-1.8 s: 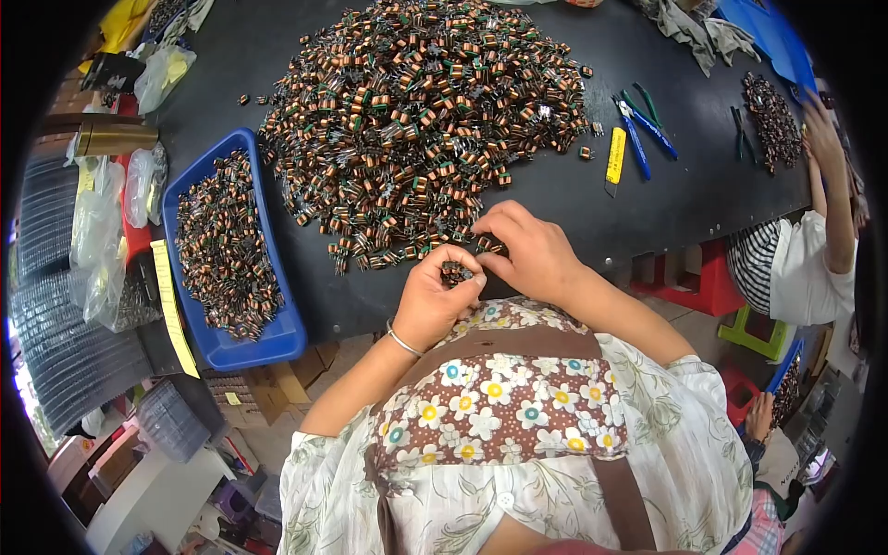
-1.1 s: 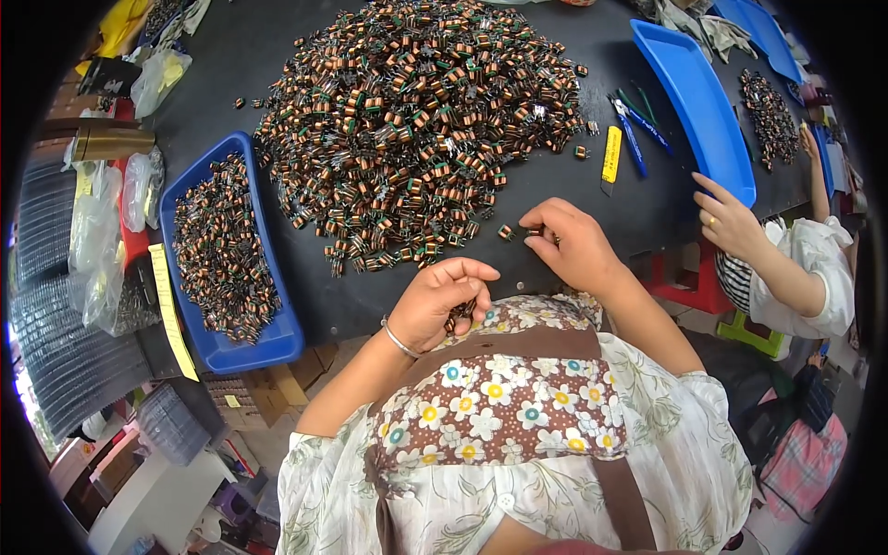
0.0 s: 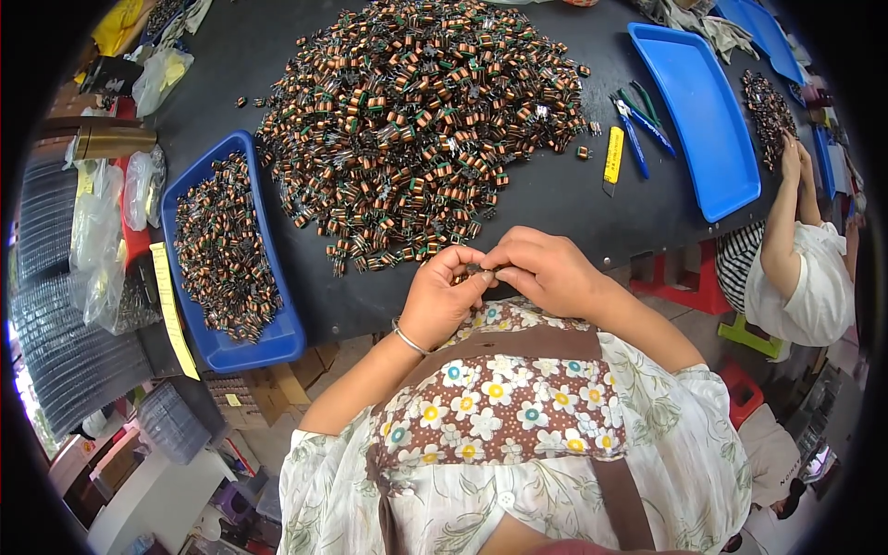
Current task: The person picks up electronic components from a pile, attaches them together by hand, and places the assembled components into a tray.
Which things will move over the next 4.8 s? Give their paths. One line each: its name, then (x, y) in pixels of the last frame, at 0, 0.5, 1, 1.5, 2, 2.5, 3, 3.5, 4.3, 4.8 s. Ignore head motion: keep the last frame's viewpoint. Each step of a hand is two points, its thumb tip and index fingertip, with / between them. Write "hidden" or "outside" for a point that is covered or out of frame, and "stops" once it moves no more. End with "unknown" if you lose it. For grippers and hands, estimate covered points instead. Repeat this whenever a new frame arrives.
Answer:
bunch of copper coil components: (469, 273) (474, 272) (644, 237) (486, 270) (497, 269) (491, 273) (477, 304) (488, 301) (488, 274) (489, 274)
copper coil component: (488, 214) (499, 212) (658, 204) (510, 264) hidden hidden hidden hidden hidden hidden
left hand: (487, 273)/(485, 265) (492, 274)/(485, 265) (653, 239)/(646, 230) (501, 271)/(494, 262) (516, 276)/(508, 264) (508, 278)/(501, 268) (486, 266)/(499, 285) (500, 270)/(513, 281) (506, 277)/(499, 267) (510, 278)/(502, 266)
right hand: (505, 272)/(495, 259) (509, 222)/(505, 208) (659, 216)/(656, 199) (519, 264)/(522, 258) (522, 255)/(528, 252) (526, 243)/(515, 222) (516, 247)/(507, 226) (546, 177)/(547, 165) (530, 211)/(527, 196) (525, 252)/(523, 246)

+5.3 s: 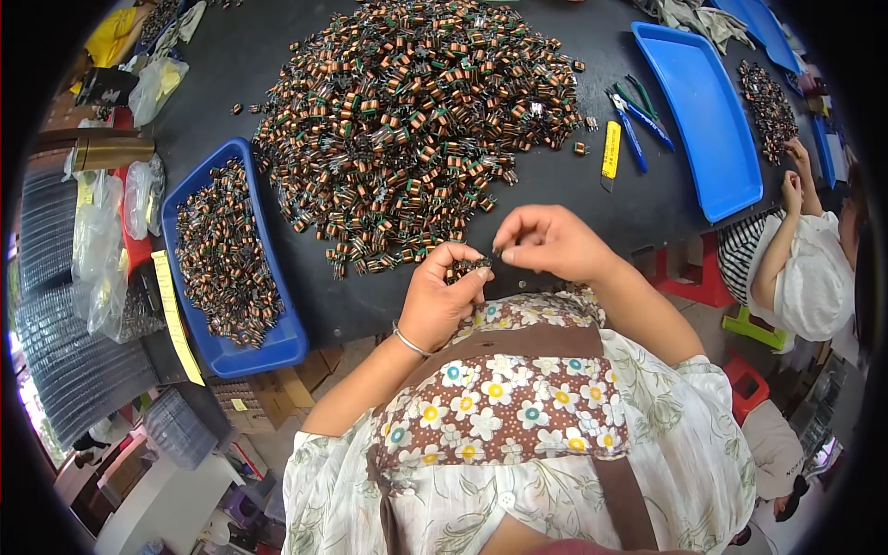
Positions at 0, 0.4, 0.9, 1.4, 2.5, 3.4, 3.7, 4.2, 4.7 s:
bunch of copper coil components: (466, 268) (467, 273) (466, 271) (471, 306) (467, 284) hidden hidden hidden hidden
copper coil component: hidden hidden hidden hidden hidden (526, 214) (689, 228) (617, 281) (453, 275)
left hand: (486, 272)/(478, 260) (487, 277)/(479, 265) (484, 275)/(479, 263) (481, 266)/(490, 283) (488, 285)/(480, 275) (200, 251)/(185, 232) (667, 219)/(661, 204) (618, 282)/(612, 269) (452, 281)/(451, 271)
right hand: (505, 251)/(507, 240) (497, 228)/(499, 220) (502, 241)/(501, 227) (512, 248)/(506, 229) (488, 236)/(483, 215) (549, 230)/(547, 213) (711, 249)/(705, 233) (642, 238)/(637, 221) (472, 284)/(465, 266)

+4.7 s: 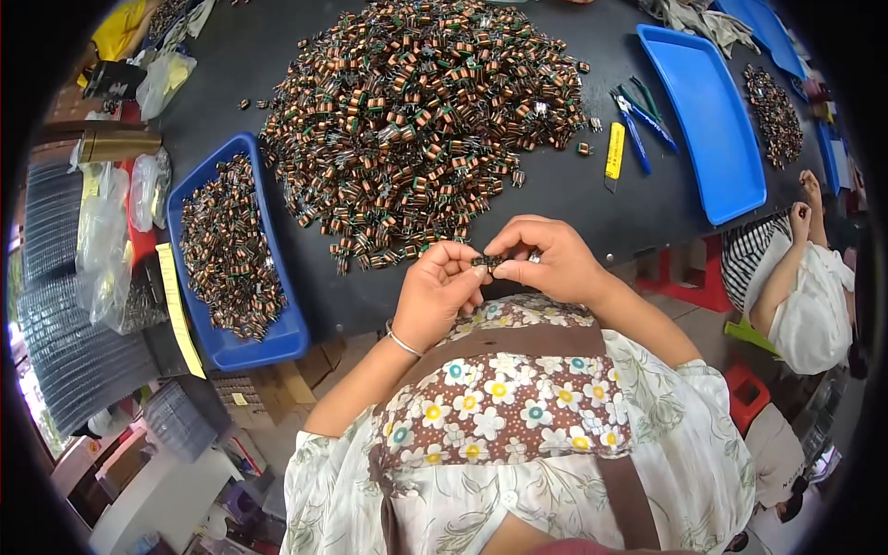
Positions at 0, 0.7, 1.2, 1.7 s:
copper coil component: (479, 262) (487, 267) (495, 258) (495, 252)
copper coil component: (584, 148) (584, 148) (584, 148) (528, 196)
left hand: (478, 268)/(476, 258) (512, 262)/(514, 247) (497, 263)/(501, 250) (499, 260)/(500, 249)
right hand: (499, 270)/(492, 252) (545, 208)/(552, 194) (613, 127)/(607, 108) (543, 204)/(542, 184)

